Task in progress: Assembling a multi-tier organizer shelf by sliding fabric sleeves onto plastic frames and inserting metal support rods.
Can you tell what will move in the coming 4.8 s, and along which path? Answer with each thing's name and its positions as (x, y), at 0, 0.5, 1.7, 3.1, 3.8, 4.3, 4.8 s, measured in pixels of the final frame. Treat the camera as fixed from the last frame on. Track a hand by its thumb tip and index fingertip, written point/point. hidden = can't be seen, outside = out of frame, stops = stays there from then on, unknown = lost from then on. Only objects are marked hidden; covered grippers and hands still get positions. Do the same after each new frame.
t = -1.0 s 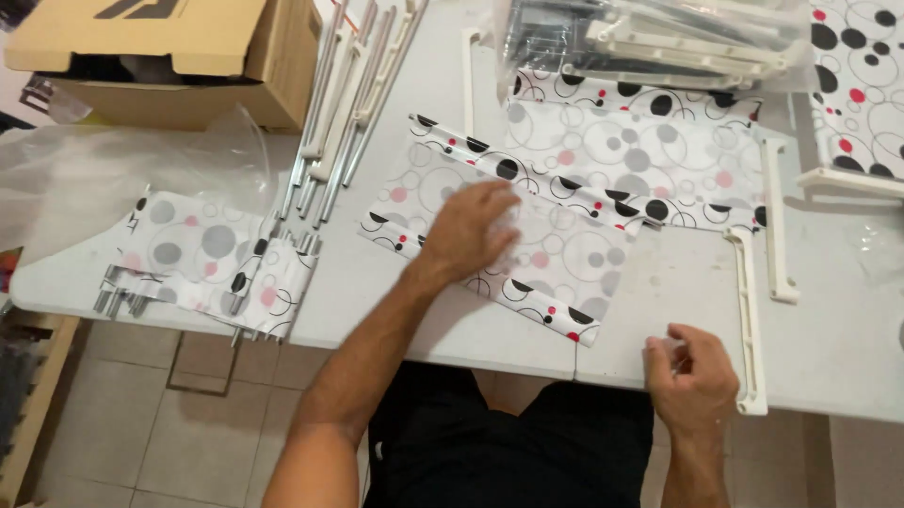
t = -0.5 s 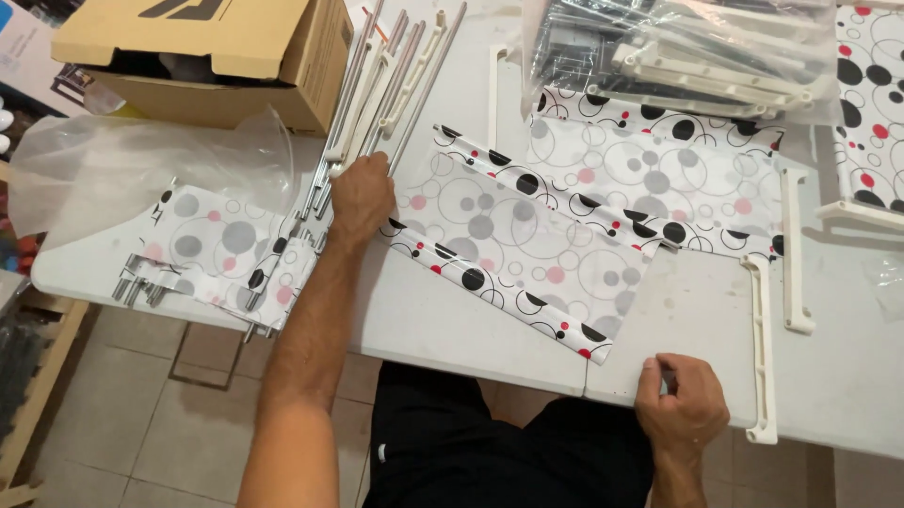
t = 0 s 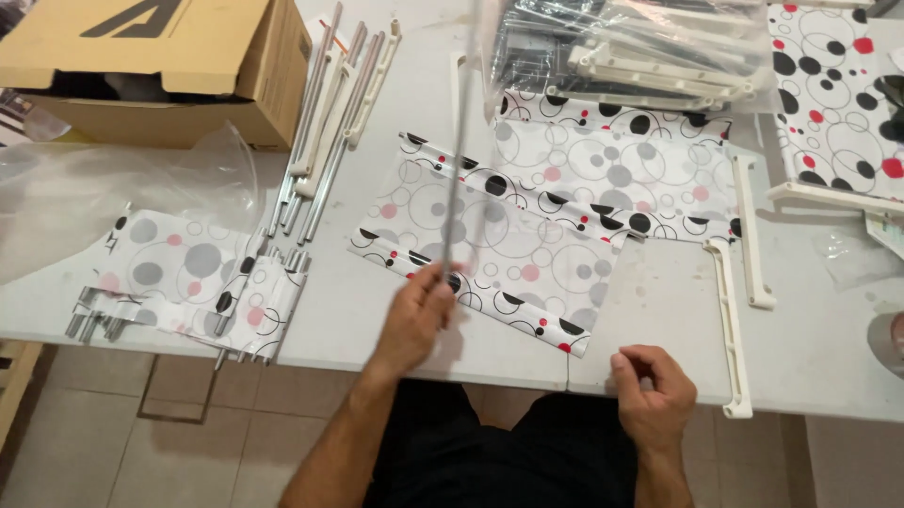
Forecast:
long metal rod: (460, 144) (778, 292) (696, 374) (729, 450) (724, 443) (666, 394) (626, 385)
left hand: (446, 287)/(464, 269) (584, 373)/(590, 351) (559, 351)/(565, 340) (562, 335)/(564, 323) (562, 335)/(563, 324) (568, 348)/(563, 341) (542, 332)/(545, 341)
right hand: (620, 357)/(619, 353) (678, 363)/(666, 346) (721, 429)/(714, 410) (738, 475)/(732, 456) (734, 470)/(727, 448) (678, 410)/(668, 386) (660, 401)/(646, 378)

